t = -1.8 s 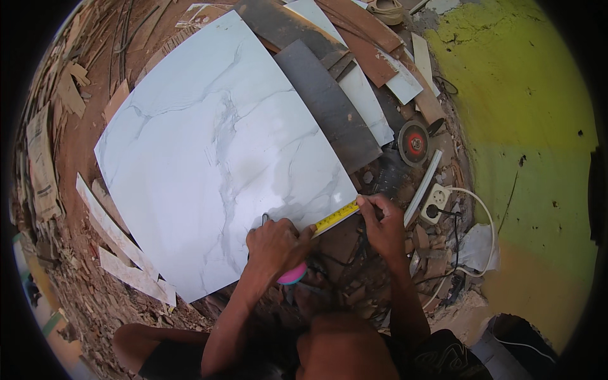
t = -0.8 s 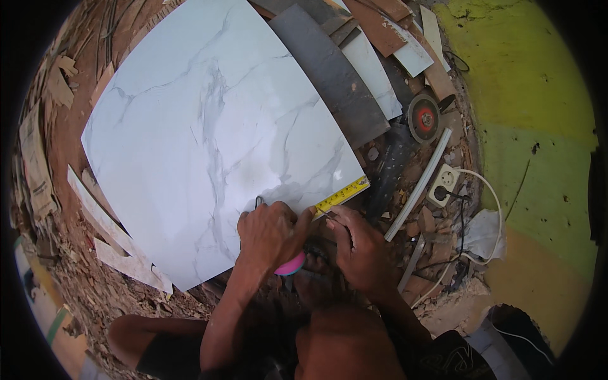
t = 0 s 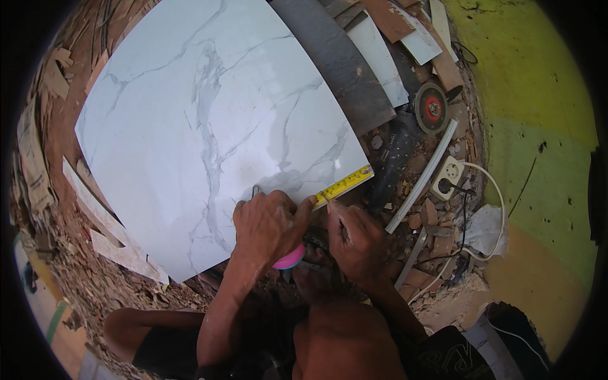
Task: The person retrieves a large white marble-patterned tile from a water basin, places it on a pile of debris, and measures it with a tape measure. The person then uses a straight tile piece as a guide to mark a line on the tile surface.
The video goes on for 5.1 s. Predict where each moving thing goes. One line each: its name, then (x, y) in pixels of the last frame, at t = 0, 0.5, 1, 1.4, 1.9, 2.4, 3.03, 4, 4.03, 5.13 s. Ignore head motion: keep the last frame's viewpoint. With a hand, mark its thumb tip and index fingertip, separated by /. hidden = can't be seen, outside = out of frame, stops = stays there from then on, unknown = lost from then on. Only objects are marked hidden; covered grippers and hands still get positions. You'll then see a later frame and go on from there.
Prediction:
long white plastic trim strip: (425, 177) (425, 177) (425, 177) (425, 177) (425, 177) (425, 177) (425, 177) (425, 177) (425, 177) (474, 118)
right hand: (334, 213)/(333, 204) (331, 215)/(331, 204) (328, 217)/(329, 199) (331, 216)/(329, 201) (329, 216)/(328, 199) (331, 214)/(328, 202) (331, 215)/(329, 201) (329, 214)/(329, 200) (332, 214)/(332, 199) (472, 165)/(479, 159)

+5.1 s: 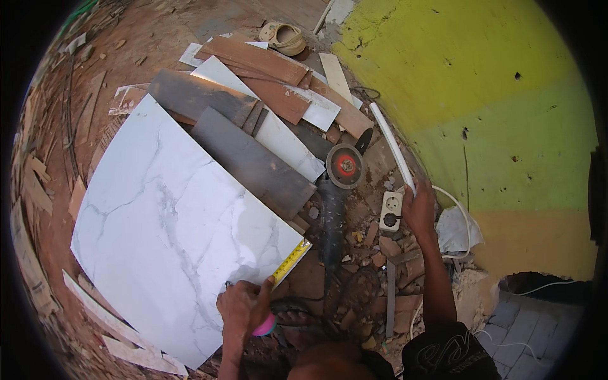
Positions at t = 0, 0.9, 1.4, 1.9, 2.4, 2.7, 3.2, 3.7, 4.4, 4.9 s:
pink tape measure with yellow blade: (264, 325) (262, 326) (273, 326) (277, 326) (277, 326) (276, 326) (276, 327) stops
right hand: (408, 188)/(414, 180) (367, 227)/(359, 212) (298, 283)/(293, 273) (294, 282)/(288, 275) (290, 285)/(283, 274) (291, 285)/(284, 275) (291, 286)/(284, 274) (291, 286)/(285, 274) (290, 285)/(283, 273) (293, 280)/(289, 270)

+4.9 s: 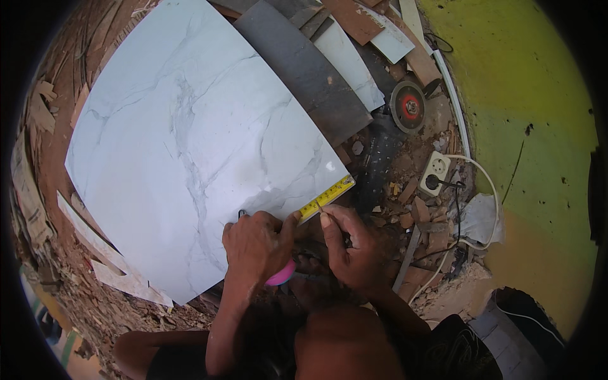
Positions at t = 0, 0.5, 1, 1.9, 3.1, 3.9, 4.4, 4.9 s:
pink tape measure with yellow blade: (281, 275) (267, 269) (265, 269) (263, 270) (280, 266) (302, 247) (312, 241) (318, 239)
thin metal marking nail: (319, 207) (305, 225) hidden hidden hidden hidden hidden hidden
left hand: (294, 217)/(274, 244) (288, 214)/(269, 238) (286, 214)/(271, 236) (285, 214)/(267, 238) (296, 218)/(278, 235) (306, 207)/(290, 211) (310, 203)/(296, 204) (314, 200)/(300, 202)
right hand: (324, 222)/(321, 209) (317, 234)/(313, 222) (341, 224)/(339, 203) (310, 245)/(306, 231) (309, 246)/(309, 242) (334, 213)/(330, 197) (335, 203)/(332, 181) (340, 195)/(335, 188)

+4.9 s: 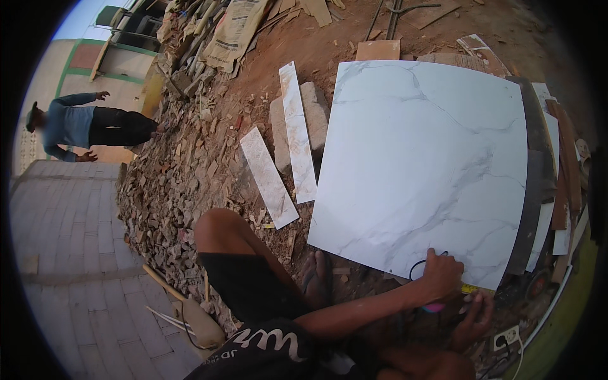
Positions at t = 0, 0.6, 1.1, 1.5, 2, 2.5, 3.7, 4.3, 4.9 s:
pink tape measure with yellow blade: (434, 307) (436, 311) (437, 308) (434, 305) (423, 303) (419, 299) stops
left hand: (459, 284)/(451, 277) (458, 284)/(453, 279) (458, 284)/(453, 278) (457, 280)/(450, 275) (457, 283)/(438, 277) (451, 284)/(433, 275) stops
right hand: (480, 296)/(479, 290) (482, 293)/(482, 289) (484, 289)/(484, 285) (488, 289)/(485, 284) (478, 292)/(481, 285) (467, 292)/(471, 284) (464, 290)/(467, 285) (466, 291)/(471, 286) (474, 295)/(479, 286)

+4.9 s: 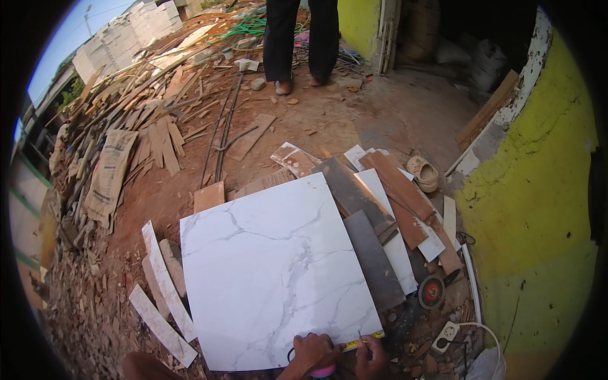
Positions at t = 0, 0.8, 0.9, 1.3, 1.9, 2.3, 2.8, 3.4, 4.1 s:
thin metal marking nail: (360, 335) (359, 337) (360, 337) (352, 336) (352, 344) stops
right hand: (362, 344)/(364, 336) (362, 347)/(365, 333) (361, 346)/(364, 331) (356, 346)/(357, 332) (357, 356)/(356, 346) stops

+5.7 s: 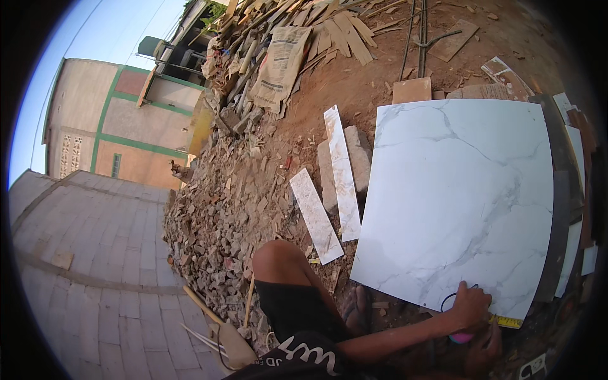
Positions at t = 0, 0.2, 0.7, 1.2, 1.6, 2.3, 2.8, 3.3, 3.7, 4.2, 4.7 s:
pink tape measure with yellow blade: (462, 336) (459, 337) (451, 335) (452, 331) (452, 331) (455, 330) (452, 330) (450, 334) stops
left hand: (489, 314)/(481, 307) (487, 315)/(476, 310) (488, 313)/(466, 315) (486, 316)/(469, 309) (488, 315)/(470, 308) (490, 313)/(473, 305) (483, 313)/(468, 308) (483, 314)/(467, 313) stops
right hand: outside (492, 331)/(497, 321) (488, 335)/(495, 323) (489, 330)/(492, 321) (490, 327)/(493, 318) (497, 328)/(507, 315) (495, 327)/(496, 324) (490, 330)/(496, 322) stops

